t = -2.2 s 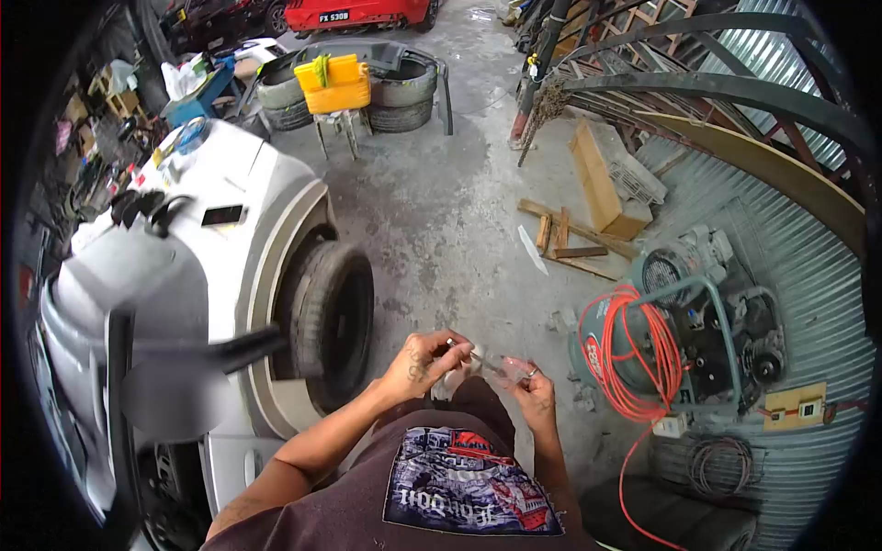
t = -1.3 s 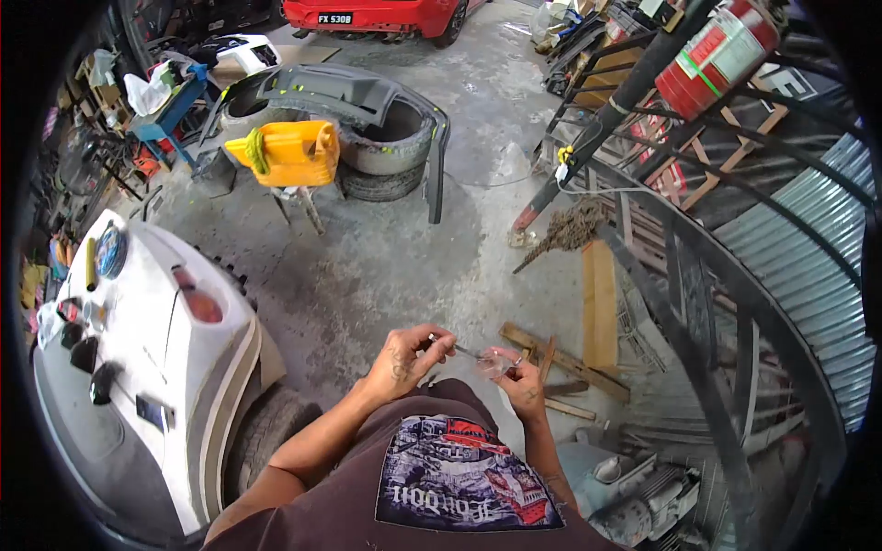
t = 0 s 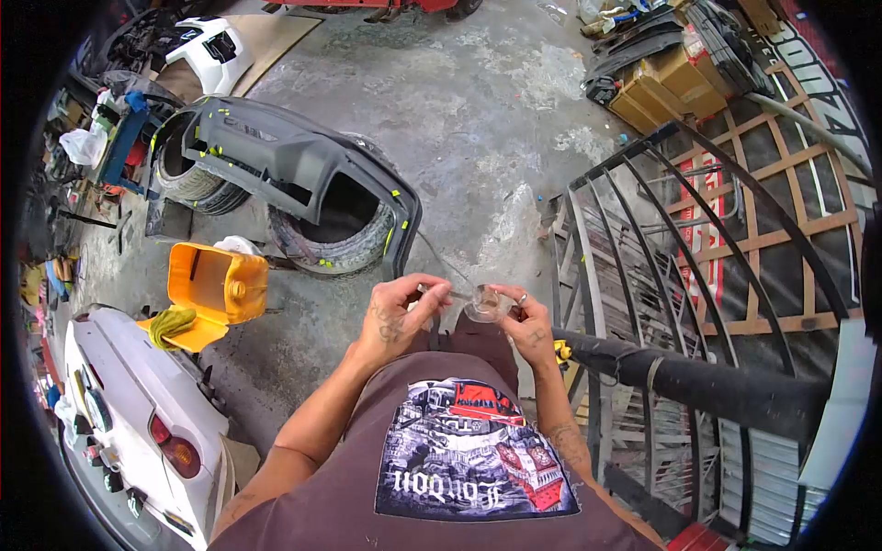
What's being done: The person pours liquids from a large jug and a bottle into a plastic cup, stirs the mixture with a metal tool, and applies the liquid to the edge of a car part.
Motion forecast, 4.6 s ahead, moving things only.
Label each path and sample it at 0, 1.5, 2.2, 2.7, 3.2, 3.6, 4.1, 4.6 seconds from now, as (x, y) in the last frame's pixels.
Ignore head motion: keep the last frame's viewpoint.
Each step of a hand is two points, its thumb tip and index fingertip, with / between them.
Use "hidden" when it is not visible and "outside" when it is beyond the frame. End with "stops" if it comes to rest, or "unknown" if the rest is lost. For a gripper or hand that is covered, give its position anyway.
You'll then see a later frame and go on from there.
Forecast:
clear plastic cup: (485, 303) (481, 13) outside outside outside (213, 25) (198, 36) (192, 36)
thin metal stirring tool: (456, 293) outside outside outside outside (201, 19) (193, 27) (191, 30)
left hand: (435, 282)/(441, 279) outside outside outside outside (202, 19)/(202, 21) (194, 25)/(195, 28) (190, 28)/(191, 32)
right hand: (489, 314)/(491, 287) (481, 16)/(474, 9) outside outside outside/(246, 0) (216, 21)/(208, 28) (198, 33)/(192, 42) (193, 33)/(187, 41)

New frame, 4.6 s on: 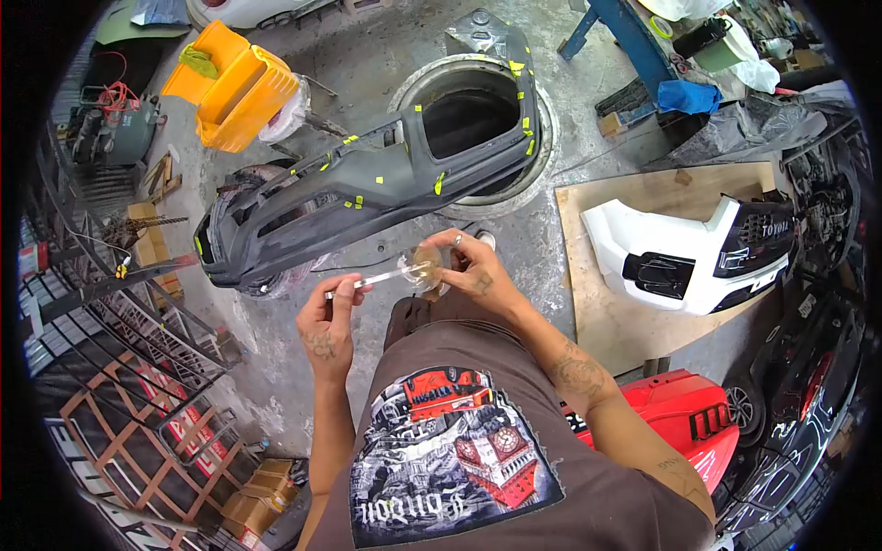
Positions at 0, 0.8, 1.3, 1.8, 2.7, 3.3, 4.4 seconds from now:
clear plastic cup: (423, 266) (452, 265) (442, 270) (475, 265) (611, 198) (607, 149) (605, 143)
thin metal stirring tool: (378, 278) (412, 269) (404, 278) (433, 275) (621, 166) (622, 115) (600, 140)
left hand: (346, 281)/(355, 275) (387, 270)/(395, 265) (379, 281)/(386, 276) (400, 281)/(405, 273) (605, 194)/(614, 177) (627, 147)/(626, 129) (591, 144)/(584, 139)
right hand: (430, 273)/(425, 246) (467, 266)/(460, 240) (456, 274)/(450, 247) (477, 274)/(476, 244) (612, 206)/(614, 181) (618, 155)/(608, 132) (617, 155)/(609, 130)

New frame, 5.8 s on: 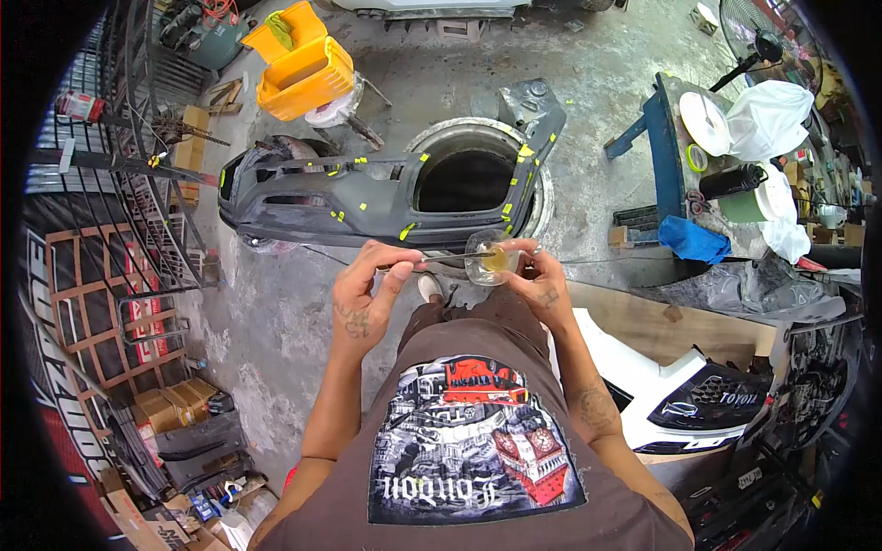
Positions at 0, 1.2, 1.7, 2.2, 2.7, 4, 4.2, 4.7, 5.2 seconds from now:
clear plastic cup: (491, 258) (475, 254) (472, 256) (478, 256) (475, 254) (464, 260) stops
thin metal stirring tool: (441, 259) (410, 265) (419, 268) (413, 268) (422, 260) (409, 269) (412, 275) (411, 268) (425, 271)
left hand: (406, 261)/(414, 252) (381, 273)/(384, 262) (385, 256)/(396, 253) (386, 279)/(388, 268) (402, 267)/(405, 259) (384, 264)/(393, 260) (382, 266)/(393, 262) (379, 269)/(389, 263) (395, 262)/(404, 260)
right hand: (495, 273)/(500, 248) (479, 270)/(486, 244) (480, 273)/(484, 248) (480, 271)/(487, 243) (480, 269)/(486, 241) (472, 276)/(476, 249) stops

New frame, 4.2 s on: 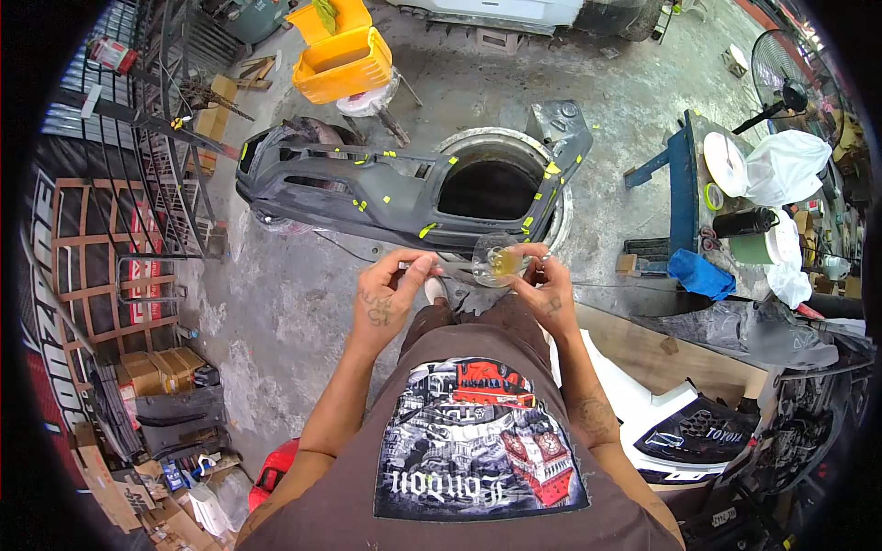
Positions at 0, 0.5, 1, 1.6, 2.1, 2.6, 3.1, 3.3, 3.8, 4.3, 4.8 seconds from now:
left hand: (422, 255)/(432, 254) (423, 257)/(431, 253) (437, 254)/(444, 253) (434, 249)/(442, 248) (419, 265)/(425, 256) (445, 261)/(447, 253) (437, 251)/(447, 251) (428, 256)/(439, 253) (433, 257)/(440, 258) (445, 259)/(447, 252) (432, 249)/(437, 249)

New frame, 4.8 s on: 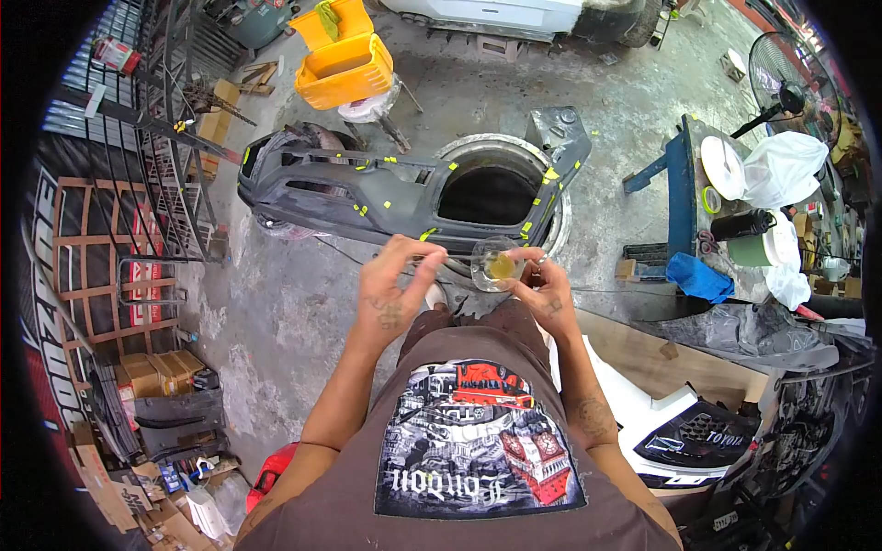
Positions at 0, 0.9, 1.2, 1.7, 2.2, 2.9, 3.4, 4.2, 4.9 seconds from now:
clear plastic cup: (496, 264) (501, 259) (500, 254) (494, 256) (545, 249) (566, 228) (573, 243) (577, 260) (578, 262)
thin metal stirring tool: (456, 258) (448, 248) (444, 245) (455, 215) (527, 209) (542, 196) (543, 186) (563, 189) (563, 189)
left hand: (431, 249)/(437, 249) (425, 237)/(431, 236) (416, 235)/(423, 230) (435, 190)/(443, 195) (520, 191)/(521, 196) (536, 180)/(535, 185) (538, 173)/(537, 174) (562, 187)/(563, 185) unknown
right hand: (500, 281)/(507, 255) (509, 276)/(513, 250) (507, 271)/(512, 246) (499, 271)/(510, 251) (545, 258)/(555, 246) (567, 235)/(574, 226) (571, 248)/(579, 238) (575, 266)/(583, 257) (575, 269)/(584, 260)

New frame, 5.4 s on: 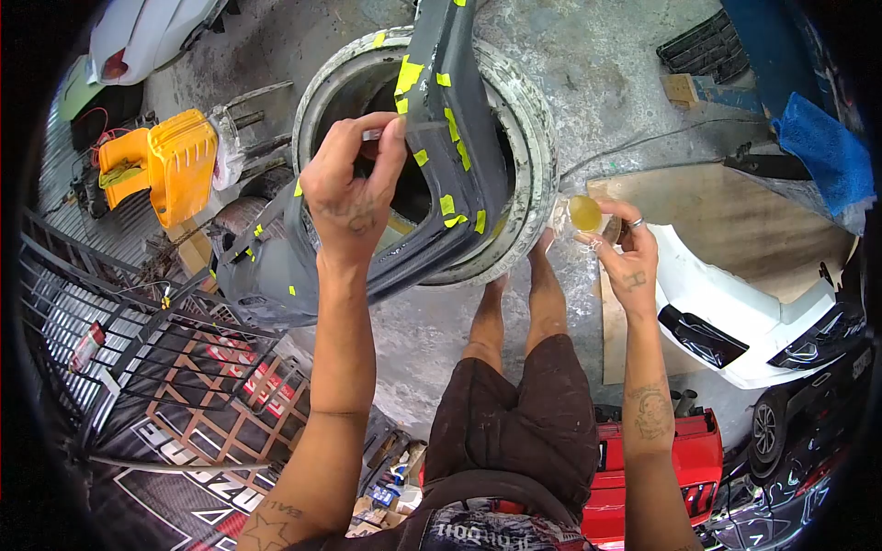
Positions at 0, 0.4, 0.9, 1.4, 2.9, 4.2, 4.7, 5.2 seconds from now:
clear plastic cup: (587, 218) (570, 225) (575, 238) (583, 236) (504, 321) (359, 494) (325, 487) (296, 475)
thin metal stirring tool: (409, 129) (392, 172) (441, 168) (444, 158) (368, 332) (317, 526) (294, 513) (280, 490)
left hand: (398, 123)/(393, 115) (373, 165)/(372, 158) (445, 165)/(439, 156) (453, 158)/(444, 153) (326, 334)/(338, 322) (304, 528)/(307, 522) (286, 517)/(286, 512) (275, 495)/(275, 491)
right hand: (586, 237)/(597, 206) (574, 243)/(580, 211) (572, 252)/(586, 226) (581, 251)/(593, 223) (503, 330)/(512, 305) (365, 499)/(353, 488) (332, 492)/(322, 484) (299, 478)/(290, 469)

